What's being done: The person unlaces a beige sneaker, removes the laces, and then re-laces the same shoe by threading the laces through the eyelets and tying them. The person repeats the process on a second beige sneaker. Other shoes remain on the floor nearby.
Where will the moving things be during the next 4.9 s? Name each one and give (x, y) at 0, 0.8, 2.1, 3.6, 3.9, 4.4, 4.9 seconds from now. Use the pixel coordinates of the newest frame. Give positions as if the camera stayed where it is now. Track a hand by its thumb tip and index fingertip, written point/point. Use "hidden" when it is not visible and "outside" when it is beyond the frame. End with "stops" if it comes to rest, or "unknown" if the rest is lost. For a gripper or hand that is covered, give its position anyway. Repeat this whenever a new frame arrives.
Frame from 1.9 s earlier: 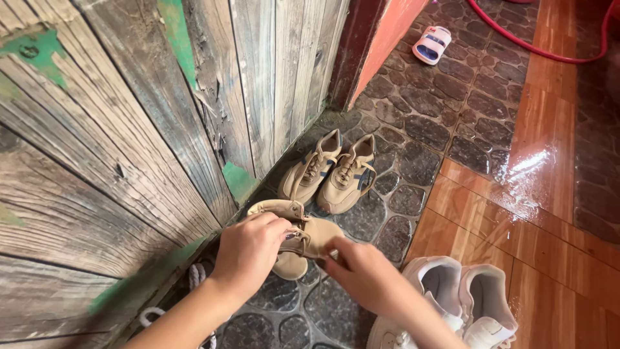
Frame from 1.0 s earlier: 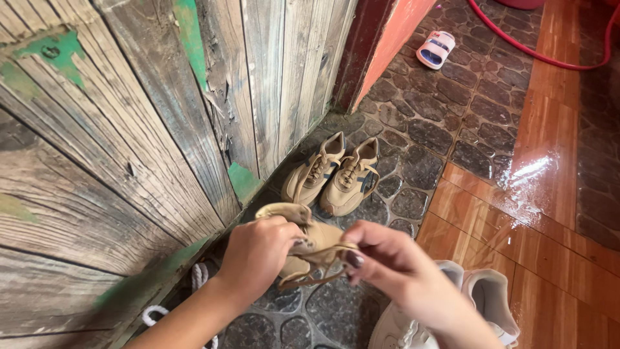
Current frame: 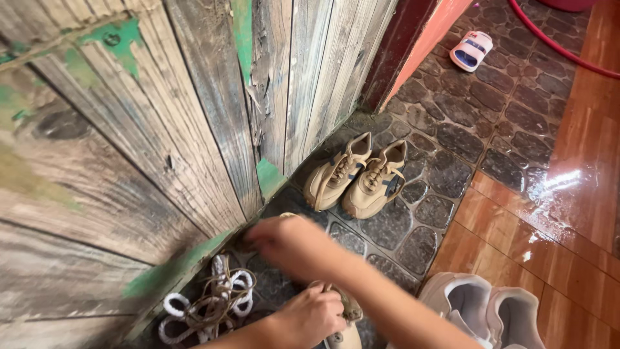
tan ankle boot: (341, 322) (357, 271) (435, 252) stops
tan ankle boot: hidden (315, 244) (406, 230) stops
brown boot lace: (242, 250) hidden hidden (229, 288) stops
beige sneaker with navy trim: (375, 182) (375, 182) (375, 182) (330, 311) stops
beige sneaker lace: (377, 174) (377, 174) (377, 174) (330, 303) (332, 305) stops
left hand: (338, 335)/(335, 331) (307, 231)/(308, 214) (404, 215)/(405, 200) (318, 297)/(322, 284) (317, 295)/(315, 288) (315, 290)/(318, 288) (314, 291)/(320, 288)
right hand: (268, 250)/(251, 237) (357, 283)/(354, 255) (449, 208)/(456, 197) (340, 299)/(344, 290) (346, 301)/(348, 295) (344, 301)/(342, 293) (362, 279)/(357, 273)

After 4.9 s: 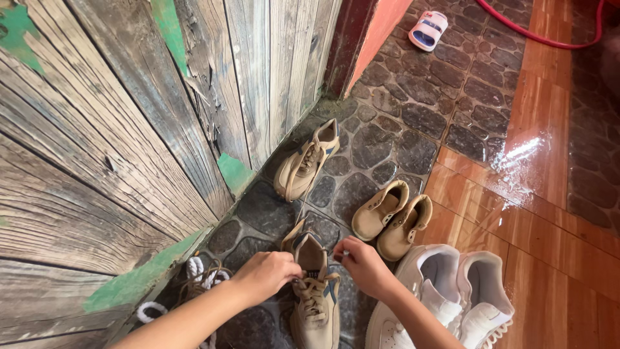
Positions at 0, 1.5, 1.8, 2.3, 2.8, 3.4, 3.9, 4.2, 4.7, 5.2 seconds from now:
beige sneaker with navy trim: (315, 299) (323, 284) (322, 282) (319, 286) (315, 267) (312, 257) (308, 261) (303, 268) stops
beige sneaker lace: (315, 292) (338, 256) (323, 274) (322, 273) (314, 251) (317, 254) (314, 242) (309, 239) (317, 264) (312, 243)
left hand: (293, 278)/(299, 275) (293, 268)/(300, 266) (296, 273)/(298, 266) (291, 271)/(294, 270) (290, 252)/(292, 251) (285, 247)/(282, 251) (285, 257)/(282, 260) (289, 256)/(286, 261) (284, 257)/(280, 260) (285, 263)/(280, 264)
right hand: (339, 260)/(334, 256) (395, 223)/(389, 217) (343, 245)/(332, 240) (327, 267)/(318, 262) (310, 271)/(320, 269) (324, 279)/(321, 273) (313, 260)/(313, 255) (300, 271)/(303, 265) (340, 296)/(337, 294) (301, 269)/(305, 264)

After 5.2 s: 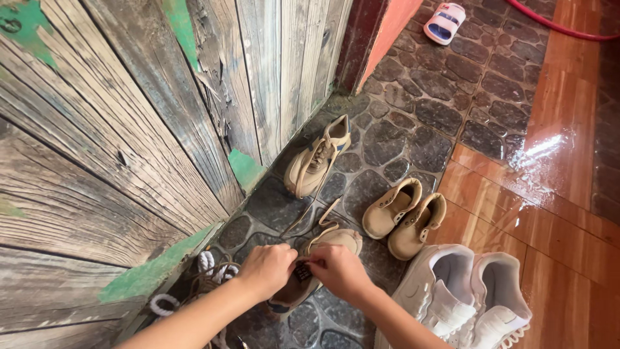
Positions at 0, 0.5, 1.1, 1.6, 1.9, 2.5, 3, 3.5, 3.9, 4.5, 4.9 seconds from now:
beige sneaker lace: (320, 242) (321, 269) (325, 259) (322, 258) (312, 248) (303, 250) (313, 254) (292, 249) (314, 258) (310, 245) (309, 244)
left hand: (292, 261)/(288, 263) (288, 261)/(285, 259) (304, 272)/(308, 269) (306, 263)/(309, 261) (300, 261)/(302, 252) (289, 248)/(292, 251) (316, 255)/(317, 251) (250, 234)/(248, 230) (319, 254)/(321, 253) (293, 258)/(285, 252) (305, 274)/(296, 272)
right hand: (309, 267)/(312, 263) (351, 320)/(348, 319) (310, 300)/(306, 281) (298, 307)/(306, 289) (318, 283)/(327, 276) (334, 274)/(339, 262) (334, 275)/(337, 261) (333, 275)/(335, 261) (335, 274)/(337, 259) (325, 271)/(332, 249) (329, 262)/(320, 243)

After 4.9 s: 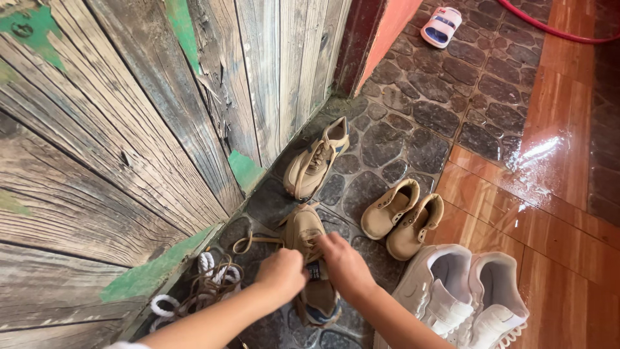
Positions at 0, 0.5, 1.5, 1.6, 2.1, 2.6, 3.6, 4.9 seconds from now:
beige sneaker lace: (308, 242) (302, 243) (310, 239) (316, 241) (302, 244) (312, 244) (319, 250) (319, 250)
left hand: (305, 271)/(296, 270) (296, 265)/(287, 266) (299, 266)/(290, 267) (298, 266)/(291, 268) (298, 266)/(290, 268) (304, 264)/(295, 245) (302, 260)/(316, 249) (310, 257)/(310, 247)
right hand: (328, 260)/(319, 241) (313, 264)/(308, 256) (328, 243)/(325, 235) (354, 226)/(354, 221) (315, 260)/(307, 254) (338, 236)/(340, 227) (332, 254)/(336, 243) (328, 257)/(332, 243)

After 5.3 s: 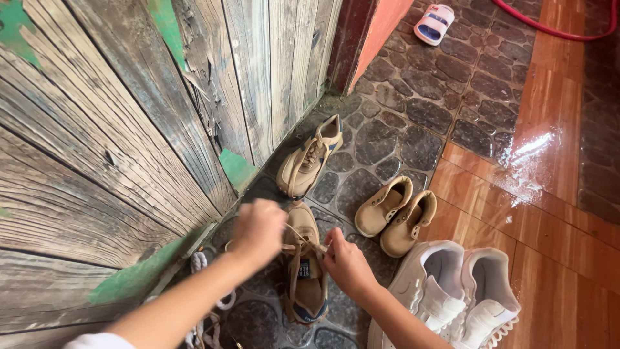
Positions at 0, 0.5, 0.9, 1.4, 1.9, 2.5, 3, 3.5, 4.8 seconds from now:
beige sneaker lace: (300, 241) (307, 246) (298, 245) (307, 247) (301, 248) (316, 242) (326, 241) (299, 242) (306, 242)
left hand: (271, 223)/(275, 229) (291, 238)/(301, 232) (285, 248)/(291, 244) (300, 258)/(293, 260) (298, 259)/(291, 260) (297, 258)/(293, 259) (295, 257)/(290, 259) (296, 258)/(293, 257) (299, 256)/(290, 253)
right hand: (328, 254)/(331, 241) (327, 257)/(330, 241) (325, 256)/(328, 243) (336, 263)/(340, 248) (310, 263)/(304, 251) (338, 235)/(340, 221) (362, 220)/(361, 218) (313, 259)/(307, 248) (316, 255)/(310, 239)

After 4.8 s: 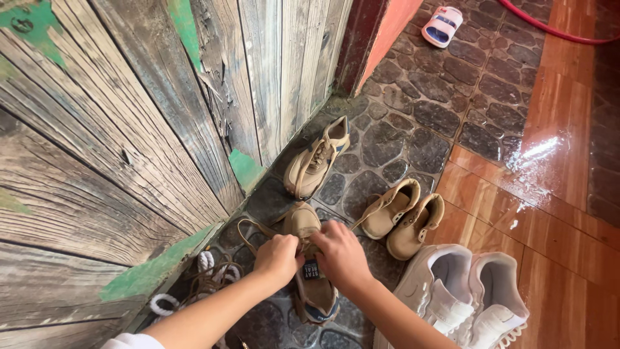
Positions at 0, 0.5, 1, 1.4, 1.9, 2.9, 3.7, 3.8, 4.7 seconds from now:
beige sneaker with navy trim: (310, 264) (310, 264) (308, 264) (309, 264) (311, 264) (311, 267) (318, 269) (318, 269) (315, 276)
beige sneaker lace: (311, 242) (332, 247) (310, 247) (335, 241) (317, 242) (311, 247) (334, 247) (339, 248) (328, 243)
left hand: (303, 256)/(295, 253) (301, 256)/(295, 255) (299, 258)/(290, 255) (299, 258)/(292, 257) (300, 259)/(293, 257) (301, 261)/(296, 260) (315, 256)/(322, 235) (313, 257)/(322, 246) (299, 241)/(294, 237)
right hand: (321, 255)/(315, 240) (357, 229)/(360, 226) (312, 251)/(306, 247) (357, 231)/(361, 215) (331, 233)/(327, 234) (320, 248)/(315, 237) (334, 268)/(340, 252) (331, 273)/(343, 247) (329, 271)/(336, 271)

